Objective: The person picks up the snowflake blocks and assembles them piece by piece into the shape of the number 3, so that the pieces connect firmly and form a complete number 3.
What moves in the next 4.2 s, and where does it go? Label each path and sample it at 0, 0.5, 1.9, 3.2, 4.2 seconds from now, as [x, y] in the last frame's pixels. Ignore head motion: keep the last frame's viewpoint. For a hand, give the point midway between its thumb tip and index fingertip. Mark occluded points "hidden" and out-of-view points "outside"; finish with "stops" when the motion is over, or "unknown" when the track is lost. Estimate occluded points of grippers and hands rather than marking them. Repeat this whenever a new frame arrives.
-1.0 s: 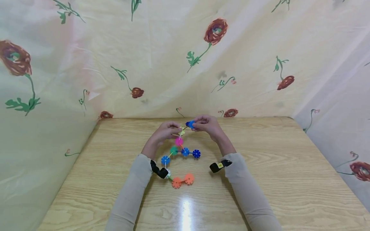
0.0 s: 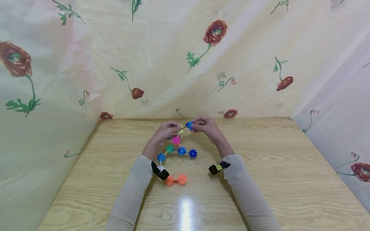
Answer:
blue snowflake block: [190, 126] [190, 126] [190, 125] [182, 124] [181, 124]

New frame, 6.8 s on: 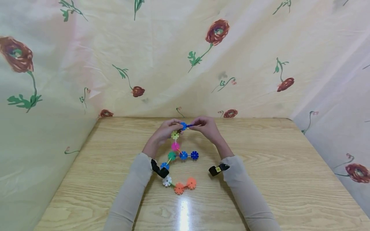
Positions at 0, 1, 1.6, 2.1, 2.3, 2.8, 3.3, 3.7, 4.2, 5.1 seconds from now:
multicolored snowflake block assembly: [176, 156] [176, 157] [176, 157] [176, 157] [176, 157] [172, 155] [162, 153] [159, 152] [159, 152] [165, 154]
blue snowflake block: [183, 126] [183, 128] [183, 127] [183, 127] [183, 127] [181, 126] [170, 123] [167, 122] [168, 123] [175, 125]
dark blue snowflake block: [190, 126] [191, 126] [191, 126] [190, 126] [190, 126] [186, 125] [175, 124] [173, 123] [174, 123] [181, 125]
blue snowflake block: [168, 135] [168, 135] [168, 135] [168, 135] [168, 135] [168, 135] [168, 135] [168, 135] [168, 135] [184, 138]
left hand: [189, 125] [189, 126] [189, 125] [188, 125] [189, 125] [186, 124] [175, 122] [173, 121] [174, 121] [181, 123]
right hand: [196, 126] [195, 127] [195, 126] [195, 126] [194, 127] [192, 126] [189, 128] [180, 135] [175, 136] [190, 135]

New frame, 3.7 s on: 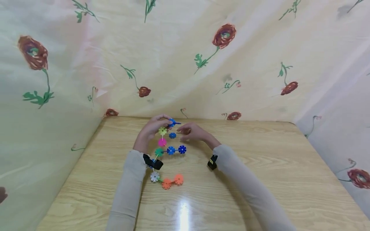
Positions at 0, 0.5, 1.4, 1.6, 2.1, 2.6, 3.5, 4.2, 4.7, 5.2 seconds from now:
multicolored snowflake block assembly: [164, 151] [164, 152] [169, 154] [172, 154] [174, 154] [173, 153] [174, 153] stops
blue snowflake block: [172, 123] [173, 123] [179, 125] [181, 125] [183, 126] [180, 123] [182, 123] [184, 124] stops
dark blue snowflake block: [178, 123] [179, 124] [185, 125] [187, 125] [188, 125] [187, 124] [189, 124] stops
blue snowflake block: [172, 135] [172, 135] [188, 138] [193, 134] [196, 128] stops
left hand: [178, 121] [179, 121] [186, 124] [187, 124] [191, 124] [191, 123] [192, 124] [193, 125] stops
right hand: [185, 135] [180, 137] [194, 136] [198, 132] [203, 127] stops

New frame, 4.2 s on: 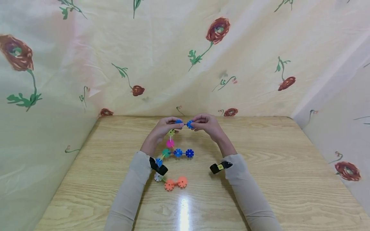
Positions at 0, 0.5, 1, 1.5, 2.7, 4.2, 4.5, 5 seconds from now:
multicolored snowflake block assembly: [171, 153] [170, 154] [171, 154] [174, 152] [177, 143] [186, 139] [186, 138] [189, 139]
blue snowflake block: [179, 123] [180, 124] [180, 124] [179, 121] [190, 117] [209, 133] [210, 137] [213, 140]
dark blue snowflake block: [185, 124] [186, 125] [186, 125] [185, 123] [195, 118] [211, 136] [212, 141] [214, 145]
blue snowflake block: [190, 124] [191, 126] [191, 126] [189, 123] [200, 121] [213, 140] [213, 145] [215, 150]
left hand: [189, 123] [190, 125] [191, 125] [189, 122] [174, 136] [177, 129] [179, 127] [183, 126]
right hand: [198, 123] [198, 124] [198, 124] [196, 121] [207, 118] [220, 140] [221, 146] [222, 151]

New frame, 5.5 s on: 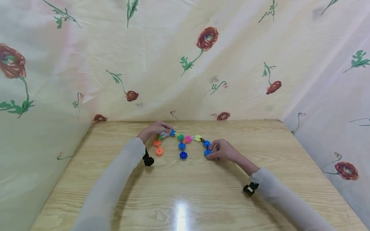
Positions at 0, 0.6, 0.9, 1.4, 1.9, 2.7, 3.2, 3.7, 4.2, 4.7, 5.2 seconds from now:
blue snowflake block: [206, 144] [207, 145] [206, 144] [207, 144] [207, 148] [203, 157] [201, 159] [201, 160] [201, 162] [197, 166] [194, 166]
dark blue snowflake block: [207, 148] [207, 149] [207, 148] [207, 149] [206, 152] [199, 161] [196, 163] [197, 163] [196, 165] [192, 167] [188, 167]
blue snowflake block: [208, 153] [207, 153] [208, 153] [208, 153] [205, 157] [196, 165] [192, 166] [192, 167] [192, 168] [186, 169] [182, 169]
left hand: [178, 130] [170, 131] [162, 133] [160, 142] [165, 141] [171, 131] [173, 129] [168, 135] [170, 138] [176, 134] [177, 132]
right hand: [215, 154] [216, 151] [216, 144] [212, 143] [213, 148] [210, 159] [208, 162] [211, 152] [206, 152] [207, 156] [205, 158]

